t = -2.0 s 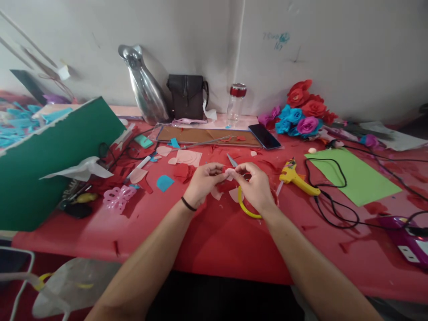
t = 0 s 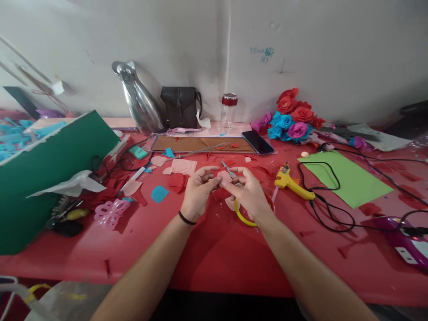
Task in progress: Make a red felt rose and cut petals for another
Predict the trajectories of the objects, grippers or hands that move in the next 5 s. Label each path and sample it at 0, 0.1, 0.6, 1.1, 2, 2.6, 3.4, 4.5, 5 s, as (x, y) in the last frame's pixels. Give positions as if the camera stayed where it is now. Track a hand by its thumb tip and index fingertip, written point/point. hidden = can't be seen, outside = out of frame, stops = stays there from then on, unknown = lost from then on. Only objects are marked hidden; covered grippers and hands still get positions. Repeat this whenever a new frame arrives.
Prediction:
yellow-handled scissors: (239, 200) (239, 200) (239, 200) (239, 200) (239, 200) (239, 200) (239, 200) (250, 177) (231, 193)
pink petal template: (224, 177) (223, 177) (223, 176) (224, 175) (221, 175) (210, 172) (218, 175) (200, 164) (195, 149)
red felt petal stack: (224, 183) (223, 182) (222, 181) (224, 180) (222, 178) (233, 171) (219, 178) (199, 169) (192, 147)
left hand: (224, 178)/(218, 170) (222, 177)/(217, 169) (220, 174)/(217, 169) (225, 179)/(221, 168) (226, 178)/(219, 184) (214, 167)/(221, 177) (225, 176)/(221, 182) (202, 164)/(198, 170) (195, 150)/(191, 153)
right hand: (221, 182)/(229, 172) (223, 180)/(229, 172) (226, 177)/(229, 178) (227, 176)/(232, 177) (224, 179)/(228, 179) (231, 177)/(235, 177) (220, 178)/(224, 180) (241, 191)/(246, 167) (238, 202)/(226, 190)

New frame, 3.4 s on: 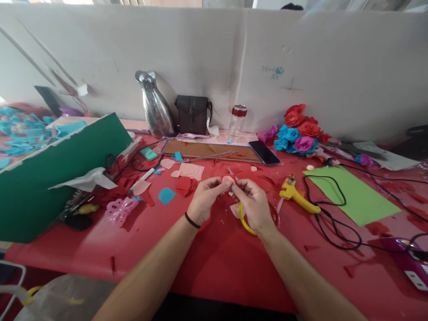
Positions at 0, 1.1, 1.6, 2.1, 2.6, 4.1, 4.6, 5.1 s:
yellow-handled scissors: (243, 207) (262, 184) (247, 199) (245, 201) (243, 201) (247, 203) (249, 203) hidden
pink petal template: (227, 181) (210, 170) (207, 155) (213, 164) (213, 165) (212, 171) (217, 176) (215, 178)
red felt petal stack: (228, 184) (209, 174) (205, 153) (214, 167) (214, 168) (213, 174) (217, 178) (215, 180)
left hand: (234, 182)/(230, 188) (213, 169)/(207, 175) (207, 156)/(204, 158) (214, 162)/(209, 166) (214, 163)/(211, 166) (216, 168)/(205, 173) (222, 175)/(210, 178) (219, 177)/(208, 179)
right hand: (230, 184)/(233, 186) (249, 198)/(254, 175) (248, 209)/(234, 196) (240, 202)/(229, 199) (236, 200)/(231, 200) (243, 203)/(230, 198) (244, 202)/(234, 203) unknown

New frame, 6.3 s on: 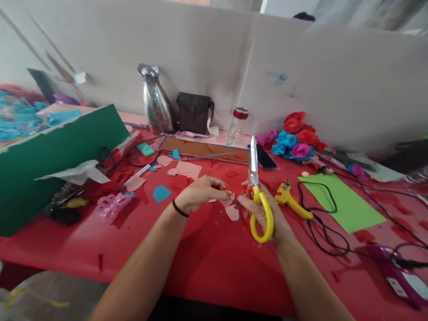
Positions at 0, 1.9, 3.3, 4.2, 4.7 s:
yellow-handled scissors: (257, 194) (248, 205) (251, 206) (254, 205) (244, 209)
pink petal template: (227, 197) (218, 175) (214, 177) (214, 178) (225, 178)
red felt petal stack: (228, 199) (219, 179) (215, 179) (215, 181) (225, 181)
left hand: (231, 198)/(228, 197) (225, 175)/(221, 175) (220, 173)/(216, 179) (220, 174)/(216, 180) (230, 181)/(221, 180)
right hand: (238, 198)/(243, 189) (240, 203)/(231, 206) (246, 213)/(232, 203) (245, 201)/(237, 206) (244, 210)/(245, 203)

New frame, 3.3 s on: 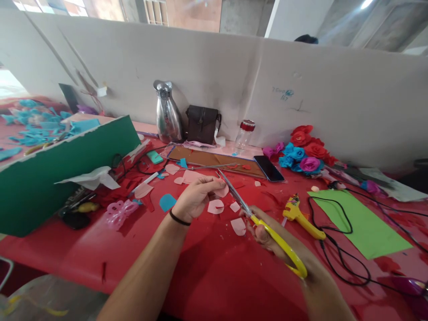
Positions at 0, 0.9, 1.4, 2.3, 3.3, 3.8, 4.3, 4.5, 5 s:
yellow-handled scissors: (258, 221) (262, 220) (251, 223) (255, 230) stops
pink petal template: (221, 188) (221, 189) (231, 189) (250, 201) (246, 198) (244, 198) hidden hidden hidden
red felt petal stack: (222, 191) (222, 192) (232, 192) (250, 204) (247, 201) (248, 200) (244, 202) (242, 204) (246, 202)
left hand: (227, 184)/(223, 191) (227, 185)/(223, 192) (237, 193)/(228, 191) (251, 206)/(252, 204) (248, 200)/(241, 199) (240, 202)/(242, 200) (241, 208)/(243, 202) (244, 209)/(245, 205) (245, 207)/(245, 200)
right hand: (253, 228)/(238, 216) (252, 216)/(243, 220) (250, 224)/(252, 216) (255, 203)/(252, 201) (251, 204)/(250, 202) (254, 204)/(251, 203) (251, 205)/(247, 207) (248, 205)/(244, 209) (251, 203)/(246, 204)

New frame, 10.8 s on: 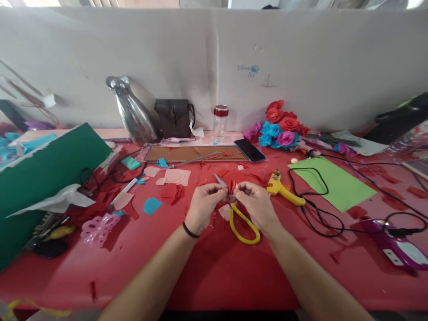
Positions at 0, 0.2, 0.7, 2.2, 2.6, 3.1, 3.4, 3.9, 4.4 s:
yellow-handled scissors: (239, 212) (239, 212) (239, 212) (236, 207) (236, 206) (247, 206) (252, 215) (258, 207) (259, 203)
pink petal template: hidden hidden hidden (195, 180) (196, 179) (204, 185) (215, 197) (209, 189) (213, 187)
red felt petal stack: (231, 187) (232, 188) (232, 186) (193, 184) (191, 180) (200, 185) (212, 195) (206, 189) (211, 188)
left hand: (231, 190)/(230, 194) (231, 192)/(232, 194) (229, 189)/(228, 191) (194, 181)/(191, 175) (195, 182)/(195, 177) (202, 187)/(203, 183) (216, 199)/(217, 195) (209, 188)/(207, 185) (215, 187)/(211, 185)
right hand: (231, 191)/(233, 192) (229, 192)/(233, 193) (232, 191)/(235, 193) (234, 205)/(233, 204) (235, 204)/(240, 201) (251, 216)/(251, 198) (255, 228)/(253, 208) (266, 214)/(262, 202) (213, 187)/(215, 189)

